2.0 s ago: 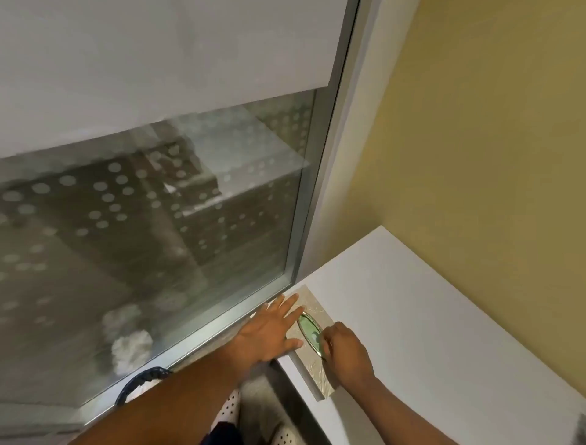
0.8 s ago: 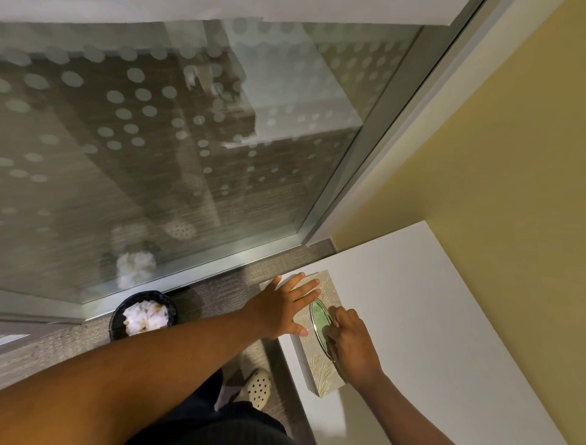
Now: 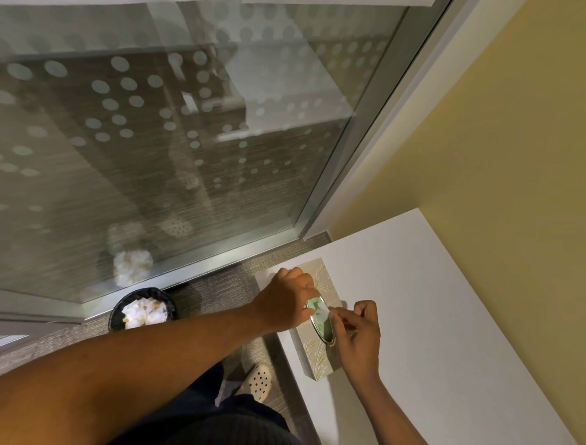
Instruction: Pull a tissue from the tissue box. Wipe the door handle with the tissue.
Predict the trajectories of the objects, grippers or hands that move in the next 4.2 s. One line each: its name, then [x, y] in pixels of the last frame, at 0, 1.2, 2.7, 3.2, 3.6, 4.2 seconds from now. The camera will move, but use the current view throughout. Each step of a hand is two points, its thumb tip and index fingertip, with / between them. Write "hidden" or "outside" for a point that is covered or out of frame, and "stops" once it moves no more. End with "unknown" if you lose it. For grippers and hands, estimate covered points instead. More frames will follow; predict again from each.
white tissue: [322, 312] [335, 299] [325, 305] [239, 308] [136, 308] outside
left hand: [313, 311]/[314, 293] [327, 287]/[339, 284] [317, 302]/[322, 283] [235, 267]/[241, 279] [118, 301]/[134, 293] outside
right hand: [336, 312]/[330, 313] [336, 304]/[346, 292] [330, 288]/[326, 286] [260, 289]/[255, 296] [167, 278]/[157, 293] outside

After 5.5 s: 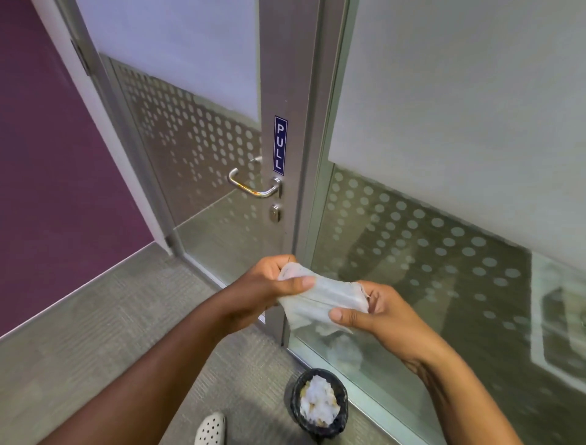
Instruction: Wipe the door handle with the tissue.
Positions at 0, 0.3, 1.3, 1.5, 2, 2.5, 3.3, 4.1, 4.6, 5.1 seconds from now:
white tissue: [320, 299] [296, 272] [234, 208] [239, 192] [244, 185] [255, 191] [246, 181] [244, 187] [251, 194] [256, 208]
left hand: [312, 285]/[303, 282] [273, 281]/[276, 260] [217, 186]/[220, 185] [219, 169]/[221, 166] [238, 166]/[231, 160] [245, 117]/[240, 76] [259, 122]/[253, 79] stops
right hand: [333, 312]/[331, 300] [319, 263]/[324, 252] [262, 212]/[256, 213] [263, 191]/[265, 194] [262, 193]/[261, 187] [226, 174]/[229, 183] [230, 183]/[231, 176] [246, 193]/[246, 184] [268, 187]/[265, 181] [264, 208]/[267, 201]

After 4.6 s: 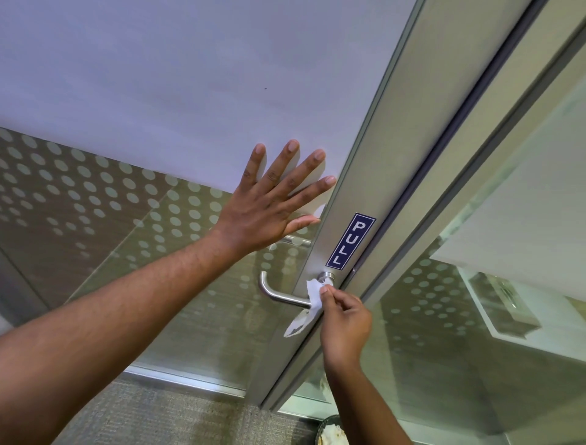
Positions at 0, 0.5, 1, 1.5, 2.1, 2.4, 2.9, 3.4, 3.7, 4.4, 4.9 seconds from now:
white tissue: [308, 307] [306, 317] [258, 298] [255, 300] [307, 324] [307, 314] [301, 314] [255, 290] [248, 290] [271, 350] [433, 373]
left hand: [316, 217]/[326, 171] [317, 216]/[326, 171] [318, 216]/[325, 169] [316, 216]/[325, 169] [315, 216]/[324, 168] [316, 216]/[325, 168] [316, 215]/[325, 168] [318, 216]/[325, 169] [316, 216]/[325, 169] [328, 228]/[330, 195] [421, 378]/[420, 370]
right hand: [326, 290]/[327, 286] [318, 315]/[317, 303] [263, 304]/[263, 289] [262, 303]/[258, 290] [323, 308]/[320, 300] [319, 291]/[322, 292] [317, 295]/[308, 291] [267, 288]/[259, 280] [265, 275]/[256, 270] [293, 329]/[283, 323] [468, 357]/[459, 346]

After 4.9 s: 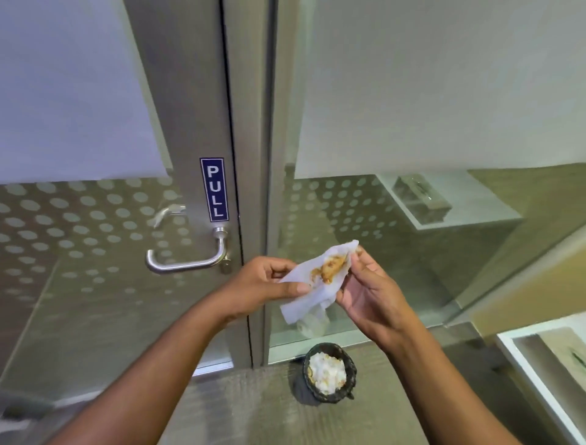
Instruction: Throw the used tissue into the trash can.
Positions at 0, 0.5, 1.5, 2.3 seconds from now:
white tissue: [319, 279] [381, 265] [428, 281] [415, 275]
left hand: [309, 287]/[310, 281] [363, 270]/[381, 254] [419, 277]/[426, 267] [406, 277]/[399, 267]
right hand: [344, 253]/[334, 247] [414, 259]/[409, 252] [436, 273]/[444, 272] [417, 283]/[419, 271]

